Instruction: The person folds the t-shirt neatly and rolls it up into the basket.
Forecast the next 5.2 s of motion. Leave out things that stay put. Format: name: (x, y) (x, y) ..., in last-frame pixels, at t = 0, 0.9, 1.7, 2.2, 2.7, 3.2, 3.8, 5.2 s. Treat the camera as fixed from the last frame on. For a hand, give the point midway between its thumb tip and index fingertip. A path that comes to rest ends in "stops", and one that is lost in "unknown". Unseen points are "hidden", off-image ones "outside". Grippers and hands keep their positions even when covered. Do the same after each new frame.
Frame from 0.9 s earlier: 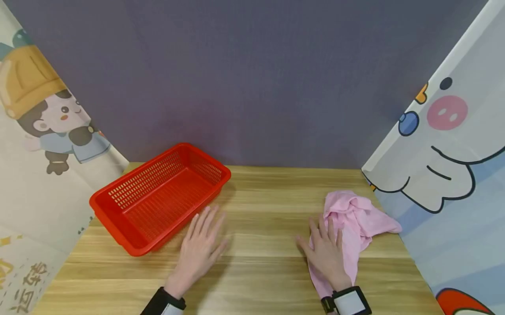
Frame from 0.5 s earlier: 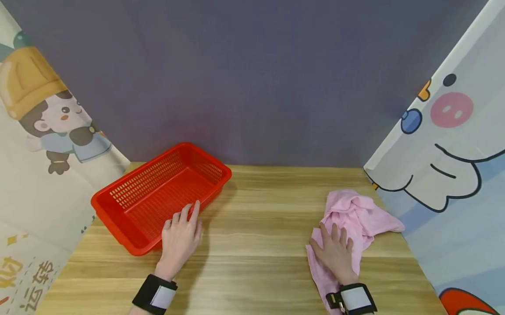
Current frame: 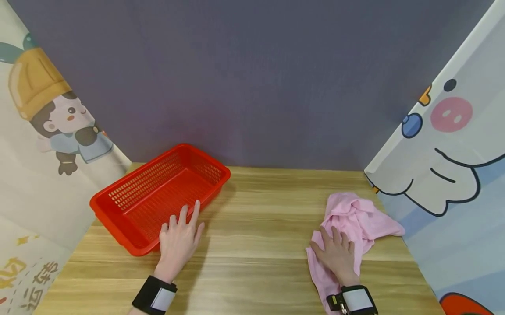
red plastic basket: (160, 199) (127, 203) (118, 201) stops
pink t-shirt: (353, 230) (350, 231) (328, 232) (307, 233) (287, 235) (271, 227) (276, 224) (268, 226)
left hand: (200, 214) (181, 201) (191, 198) (265, 249) (257, 251) (245, 249) (222, 226) (216, 247)
right hand: (320, 238) (315, 239) (295, 236) (283, 228) (300, 224) (319, 228) (337, 215) (356, 228)

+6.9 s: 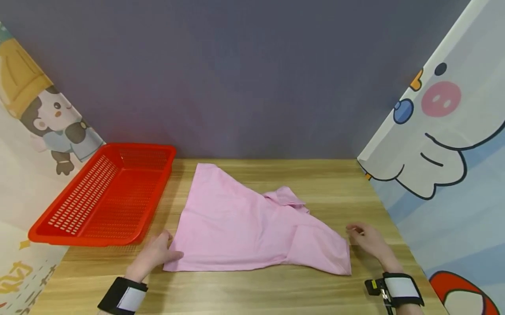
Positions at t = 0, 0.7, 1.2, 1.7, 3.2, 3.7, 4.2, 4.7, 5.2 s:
pink t-shirt: (256, 231) (257, 226) (258, 206) (258, 207) (266, 178) (270, 199) (269, 180) (266, 209) (264, 209)
left hand: (177, 250) (175, 244) (176, 228) (177, 248) (141, 169) (169, 143) (176, 214) (195, 241) (263, 257)
right hand: (351, 232) (320, 191) (340, 186) (334, 227) (409, 168) unknown

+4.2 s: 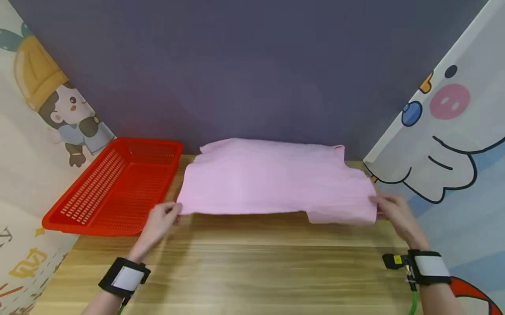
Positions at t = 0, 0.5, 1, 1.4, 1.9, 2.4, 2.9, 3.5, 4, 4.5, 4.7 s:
pink t-shirt: (273, 179) (269, 208) (267, 207) (267, 208) (266, 207) (266, 206) (267, 205) (267, 205) (266, 208) (272, 214) (272, 215)
left hand: (181, 209) (199, 236) (264, 255) (281, 257) (300, 265) (315, 260) (315, 247) (313, 238) (330, 268) (263, 227) (239, 216)
right hand: (366, 206) (355, 249) (353, 250) (345, 252) (341, 229) (342, 227) (344, 224) (349, 219) (355, 243) (361, 249) (352, 238)

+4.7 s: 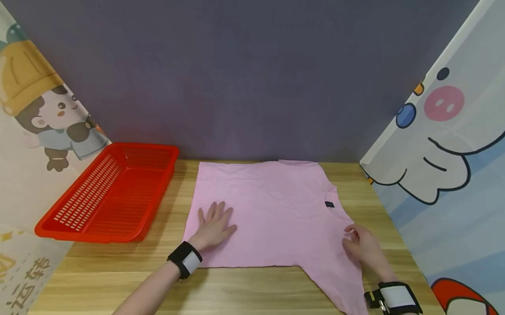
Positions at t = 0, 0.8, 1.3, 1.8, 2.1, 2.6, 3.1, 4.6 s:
pink t-shirt: (268, 218) (268, 219) (268, 218) (268, 218) (268, 219) (269, 218) (268, 218) (268, 234)
left hand: (235, 220) (323, 299) (333, 285) (328, 293) (328, 297) (328, 311) (331, 288) (225, 230)
right hand: (349, 240) (334, 245) (334, 244) (334, 244) (334, 244) (334, 244) (334, 244) (341, 262)

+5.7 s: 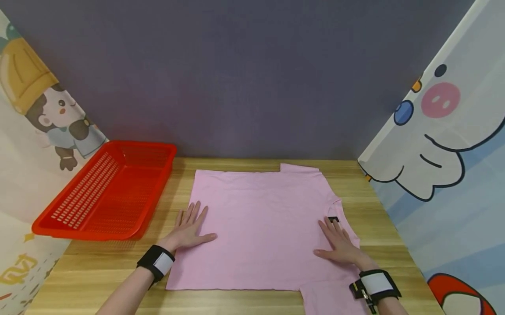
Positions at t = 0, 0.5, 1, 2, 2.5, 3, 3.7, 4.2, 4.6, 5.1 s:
pink t-shirt: (266, 231) (265, 232) (266, 232) (267, 231) (266, 232) (267, 231) (267, 223) (267, 219) stops
left hand: (211, 224) (218, 229) (204, 269) (182, 284) (177, 288) (175, 279) (178, 249) (182, 237) (185, 232) (190, 233)

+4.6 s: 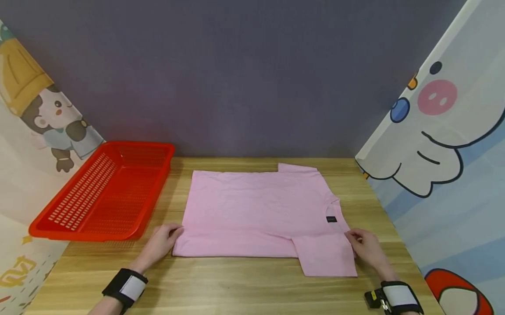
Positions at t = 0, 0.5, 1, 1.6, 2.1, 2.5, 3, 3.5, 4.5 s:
left hand: (183, 232) (189, 233) (192, 235) (194, 235) (191, 234) (185, 235) (182, 237) (208, 224) (205, 214)
right hand: (351, 238) (359, 272) (349, 254) (328, 205) (345, 229) (348, 237) (352, 244) (318, 227) (316, 226)

